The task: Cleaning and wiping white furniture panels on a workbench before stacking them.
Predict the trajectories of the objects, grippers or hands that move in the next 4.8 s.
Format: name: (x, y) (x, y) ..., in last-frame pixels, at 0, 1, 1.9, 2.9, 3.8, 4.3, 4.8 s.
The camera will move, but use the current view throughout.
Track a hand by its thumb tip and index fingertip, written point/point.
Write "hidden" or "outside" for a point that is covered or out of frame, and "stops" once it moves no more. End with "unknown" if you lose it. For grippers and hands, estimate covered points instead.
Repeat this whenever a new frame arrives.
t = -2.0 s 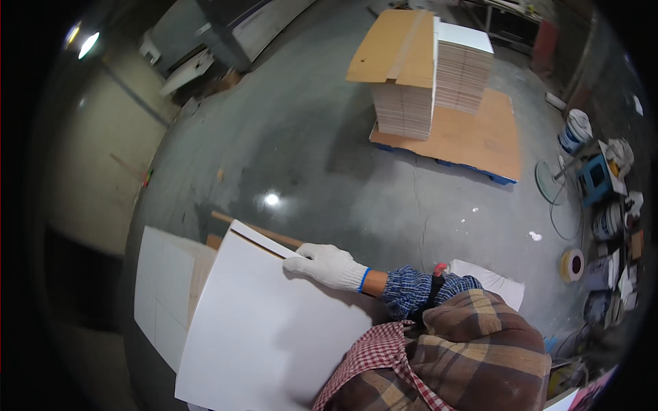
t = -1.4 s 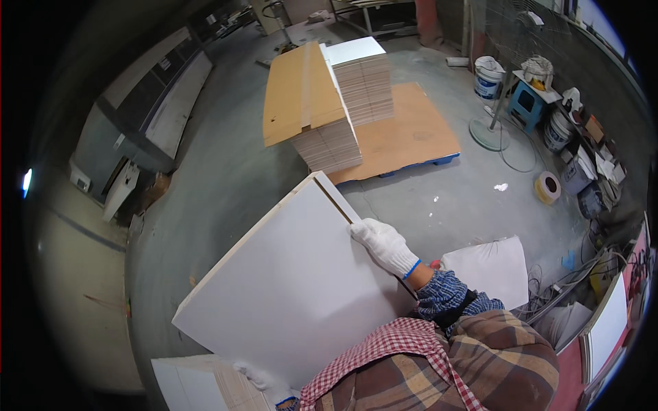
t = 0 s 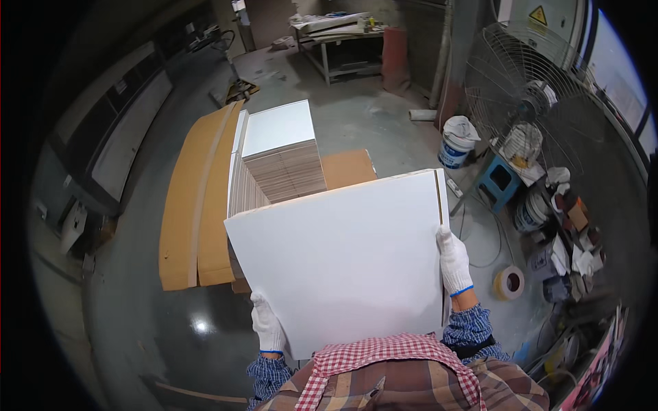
stack of white grooved panels: (344, 262) (325, 176) (321, 145) (317, 115) (294, 116) (282, 122) (277, 122)
left hand: (248, 295)/(272, 292) (263, 238)/(280, 248) (302, 200)/(315, 212) (311, 153)/(326, 165) (320, 143)/(324, 149) (311, 147)/(315, 152) (306, 147)/(309, 151)
right hand: (440, 228)/(432, 239) (372, 130)/(380, 151) (327, 112)/(337, 127) (324, 89)/(325, 101) (318, 106)/(314, 120) (304, 110)/(303, 126) (299, 110)/(301, 127)

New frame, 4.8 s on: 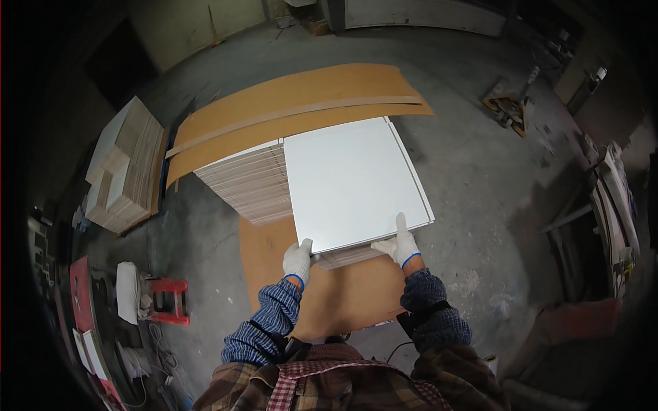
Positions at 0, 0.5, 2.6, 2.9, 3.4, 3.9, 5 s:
single white grooved panel: hidden hidden (343, 215) (314, 235) (218, 274) (253, 273) (281, 244)
left hand: (308, 241)/(311, 245) (303, 237)/(304, 241) (299, 273)/(302, 272) (271, 290)/(276, 288) (202, 336)/(206, 338) (217, 351)/(220, 356) (217, 345)/(221, 349)
right hand: (402, 212)/(390, 221) (398, 211)/(391, 232) (370, 264)/(361, 254) (335, 285)/(338, 270) (237, 327)/(240, 318) (271, 314)/(274, 308) (299, 276)/(303, 276)

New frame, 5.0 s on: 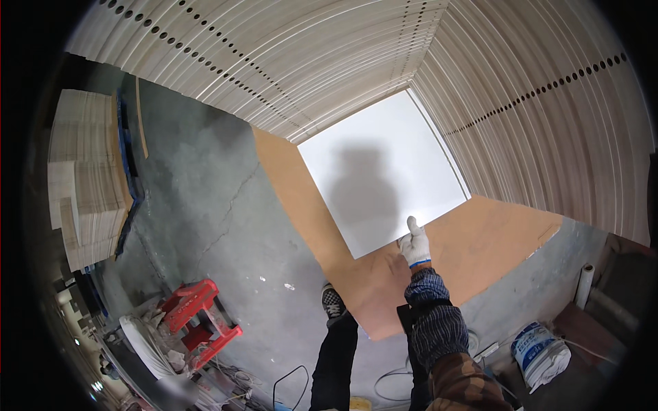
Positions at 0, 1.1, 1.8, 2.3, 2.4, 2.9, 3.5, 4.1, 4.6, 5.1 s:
left hand: outside (352, 406)/(358, 403) (232, 401)/(239, 393) outside outside outside outside outside outside outside
right hand: (410, 217)/(411, 212) (382, 327)/(390, 326) (272, 297)/(278, 302) (159, 271)/(171, 263) (126, 279)/(139, 280) (152, 393)/(155, 393) (149, 409)/(151, 408) (153, 403)/(153, 395) stops

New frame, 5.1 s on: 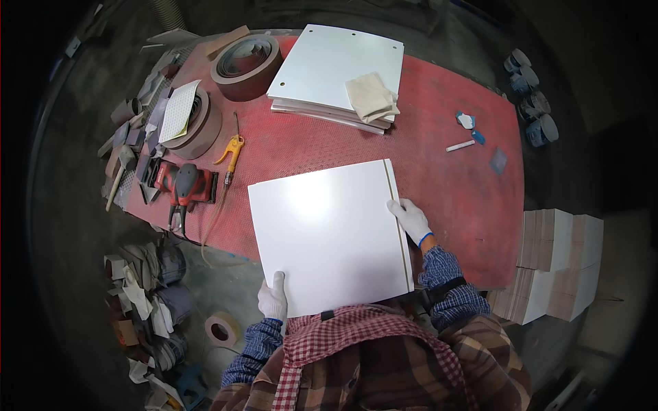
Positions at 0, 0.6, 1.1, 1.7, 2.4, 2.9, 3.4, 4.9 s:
stack of four white grooved panels: (331, 236) (350, 230) (385, 215) (379, 218) (384, 222) (377, 225) (374, 217) outside
left hand: (278, 273)/(274, 278) (290, 271)/(285, 254) (301, 229)/(298, 219) (304, 236)/(288, 223) (306, 237)/(299, 223) (279, 229)/(279, 217) (267, 221)/(273, 206) (393, 403)/(400, 389)
right hand: (389, 203)/(398, 203) (429, 203)/(423, 202) (464, 245)/(469, 218) (426, 253)/(432, 230) (436, 250)/(445, 230) (436, 241)/(451, 226) (449, 243)/(450, 223) outside

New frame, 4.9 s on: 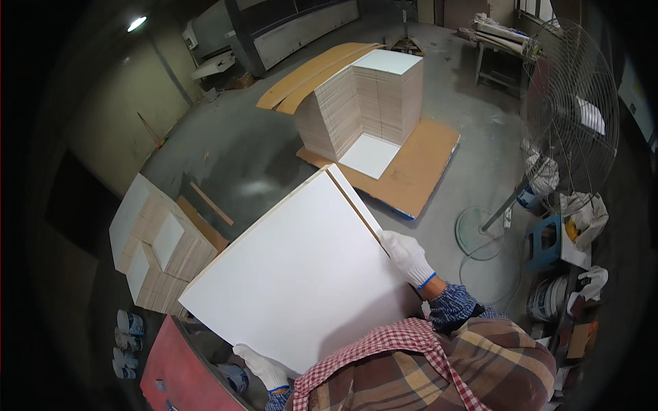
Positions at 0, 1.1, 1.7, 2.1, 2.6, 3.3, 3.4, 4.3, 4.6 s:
stack of four white grooved panels: (303, 277) (370, 126) (371, 152) (370, 155) (369, 155) (368, 151) stops
left hand: (239, 347)/(243, 337) (322, 148)/(332, 162) (349, 182)/(363, 189) (351, 182)/(361, 188) (351, 190)/(358, 196) (353, 172)/(364, 181) (354, 171)/(364, 181) (349, 185)/(347, 185) (351, 195)/(353, 202)
right hand: (382, 235)/(378, 238) (414, 116)/(420, 134) (392, 144)/(401, 154) (384, 144)/(392, 153) (394, 147)/(400, 149) (394, 158)/(399, 169) (394, 159)/(399, 169) (385, 159)/(393, 168) (400, 166)/(403, 174)

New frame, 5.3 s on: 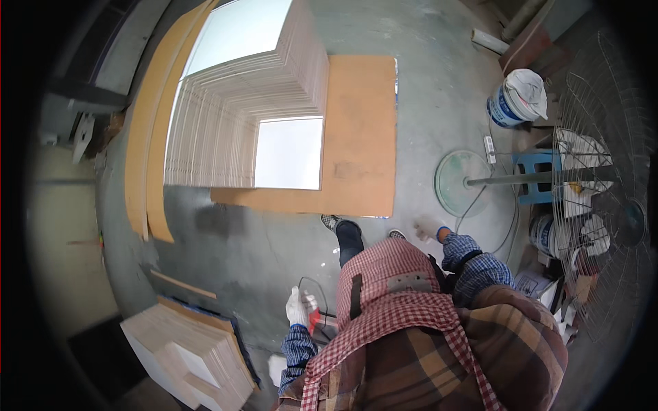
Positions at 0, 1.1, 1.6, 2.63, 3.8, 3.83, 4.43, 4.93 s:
left hand: (292, 288)/(306, 294) (301, 365)/(309, 359) (295, 368)/(304, 359) (256, 385)/(260, 377) outside outside (227, 410)/outside (231, 410)/(240, 410)
right hand: (412, 219)/(415, 231) (336, 245)/(346, 247) (264, 259)/(274, 260) (204, 309)/(208, 306) (195, 374)/(200, 372) (193, 373)/(198, 372) (202, 379)/(208, 374) (204, 375)/(210, 371)

